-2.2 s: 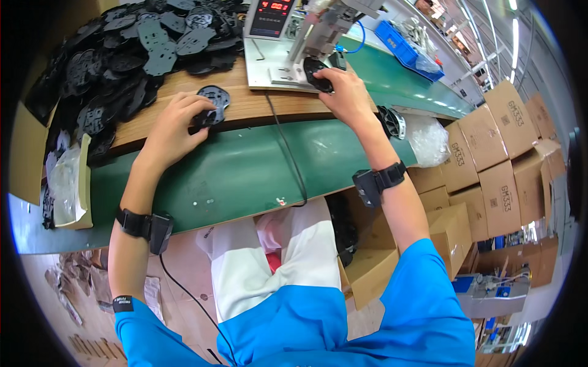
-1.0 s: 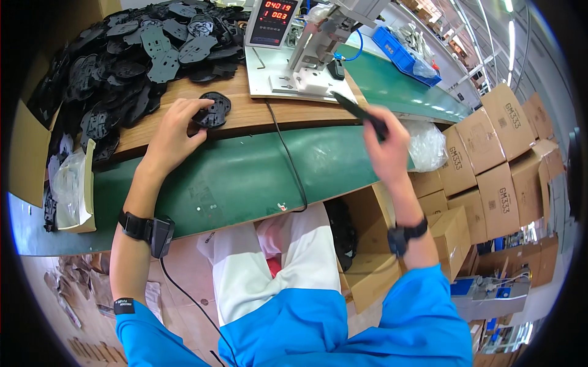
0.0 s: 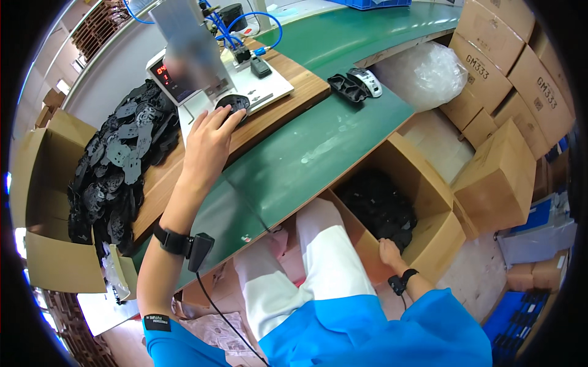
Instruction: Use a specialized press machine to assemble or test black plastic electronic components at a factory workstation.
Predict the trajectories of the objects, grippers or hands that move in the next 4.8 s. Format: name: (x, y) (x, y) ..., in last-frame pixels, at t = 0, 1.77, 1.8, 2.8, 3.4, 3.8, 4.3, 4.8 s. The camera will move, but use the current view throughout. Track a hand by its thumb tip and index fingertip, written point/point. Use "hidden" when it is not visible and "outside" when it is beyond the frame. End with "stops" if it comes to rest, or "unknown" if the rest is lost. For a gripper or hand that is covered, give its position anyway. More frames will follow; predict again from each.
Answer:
black oval plastic plate: (231, 107) (229, 102) (229, 101) (229, 102) (230, 101) (308, 132) hidden hidden
left hand: (225, 129)/(241, 109) (227, 124)/(238, 105) (227, 124)/(238, 105) (229, 125)/(239, 104) (226, 122)/(240, 103) (294, 161)/(313, 138) (381, 218)/(394, 211) (373, 234)/(389, 221)

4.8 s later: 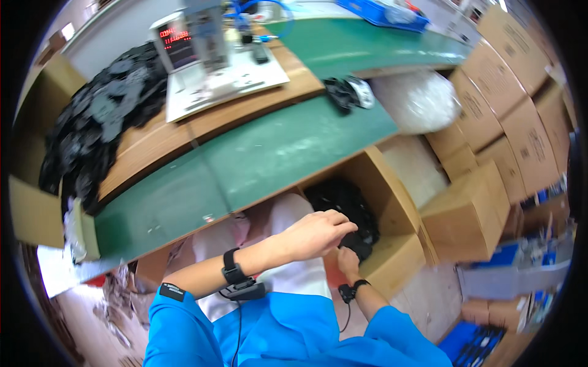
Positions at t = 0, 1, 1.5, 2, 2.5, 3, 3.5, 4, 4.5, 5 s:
black oval plastic plate: (132, 99) (132, 99) (146, 96) (131, 105) (218, 81) (225, 79) stops
black oval plastic plate: hidden hidden hidden (114, 132) (146, 148) (147, 144) (147, 147) (146, 146) (138, 140) (143, 137)
left hand: (336, 239)/(353, 229) (121, 142)/(116, 140) (122, 144)/(116, 129) (120, 140)/(109, 127) (151, 152)/(145, 141) (149, 163)/(149, 147) (147, 165)/(150, 148) (148, 163)/(148, 144) (138, 152)/(137, 133) (138, 152)/(138, 133)
right hand: (342, 248)/(340, 253) (177, 183)/(161, 183) (144, 102)/(151, 76) (138, 110)/(141, 94) (239, 91)/(226, 81) (238, 91)/(229, 81) (239, 95)/(230, 82) (237, 96)/(231, 83) stops

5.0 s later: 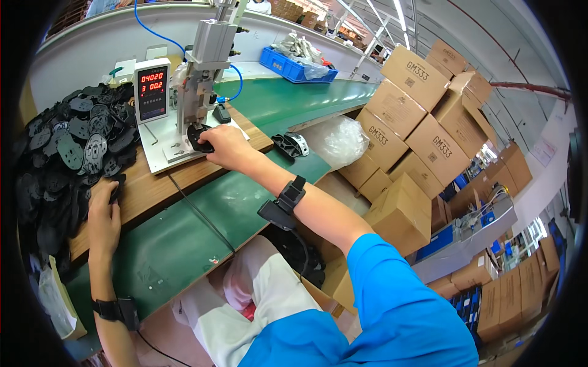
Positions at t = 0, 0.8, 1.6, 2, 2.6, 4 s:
black oval plastic plate: (200, 138) (202, 137) (254, 182) (314, 272) hidden hidden
black oval plastic plate: (117, 188) (117, 187) (122, 186) (160, 174) (197, 133) (199, 133)
left hand: (110, 205)/(112, 183) (113, 202)/(115, 182) (114, 205)/(120, 184) (143, 193)/(158, 172) (191, 153)/(202, 138) (198, 154)/(206, 139)
right hand: (211, 154)/(203, 143) (210, 154)/(203, 143) (270, 197)/(263, 184) (316, 270)/(315, 264) (305, 279)/(304, 282) (308, 279)/(308, 283)

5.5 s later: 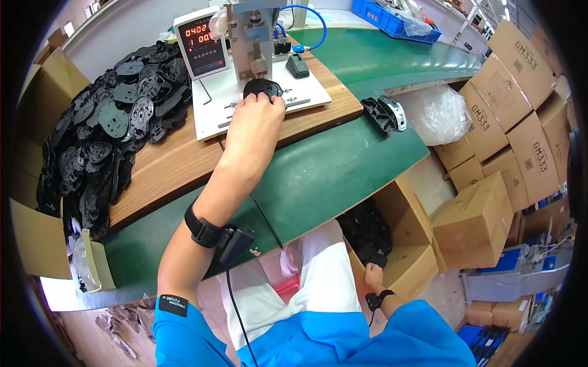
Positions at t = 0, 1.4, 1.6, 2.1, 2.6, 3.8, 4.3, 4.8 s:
black oval plastic plate: hidden hidden hidden hidden hidden (171, 163) (165, 176) (188, 174)
left hand: (260, 119)/(268, 109) (260, 124)/(269, 110) (260, 124)/(268, 110) (261, 113)/(270, 100) (362, 222)/(374, 207) (174, 176)/(165, 168) (148, 171)/(133, 143) (154, 165)/(138, 151)
right hand: (369, 263)/(367, 267) (370, 262)/(369, 267) (370, 262)/(368, 267) (370, 262)/(368, 266) (366, 253)/(393, 229) (329, 268)/(320, 269) (188, 205)/(167, 176) (207, 185)/(190, 171)

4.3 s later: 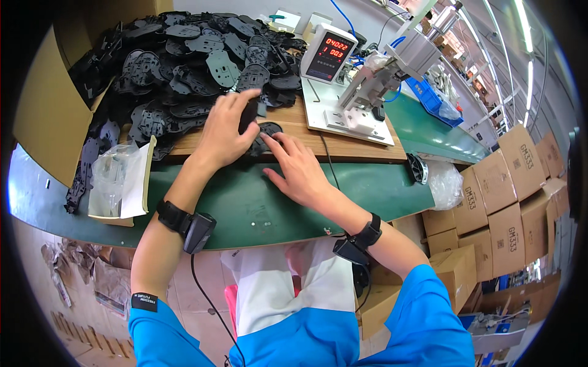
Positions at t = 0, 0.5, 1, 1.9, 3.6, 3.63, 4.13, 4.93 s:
black oval plastic plate: (264, 138) (297, 147) (372, 124) (363, 123) (360, 121) (360, 121) (359, 120) (381, 271)
black oval plastic plate: (249, 114) (252, 114) (274, 129) (271, 133) (276, 131) (276, 132) (271, 130) (271, 132)
left hand: (252, 124)/(255, 92) (260, 122)/(252, 101) (262, 147)/(278, 131) (258, 153)/(276, 133) (252, 145)/(275, 127) (252, 146)/(275, 128) (248, 146)/(271, 132) (245, 148)/(271, 130)
right hand: (270, 173)/(269, 138) (307, 164)/(305, 145) (380, 143)/(374, 126) (371, 140)/(365, 125) (365, 141)/(359, 126) (366, 141)/(361, 127) (364, 141)/(359, 127) (384, 288)/(385, 276)

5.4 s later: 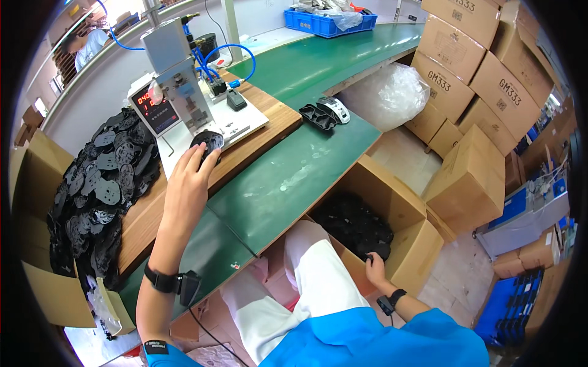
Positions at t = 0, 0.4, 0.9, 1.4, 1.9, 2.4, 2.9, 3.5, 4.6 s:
black oval plastic plate: (207, 147) (209, 135) stops
left hand: (200, 172)/(214, 150) (211, 157)/(218, 137) (214, 156)/(218, 135) (212, 153)/(217, 133) (212, 155)/(217, 133) (212, 151)/(219, 133) (212, 154)/(216, 136) (213, 155)/(216, 138) (218, 157)/(218, 140)

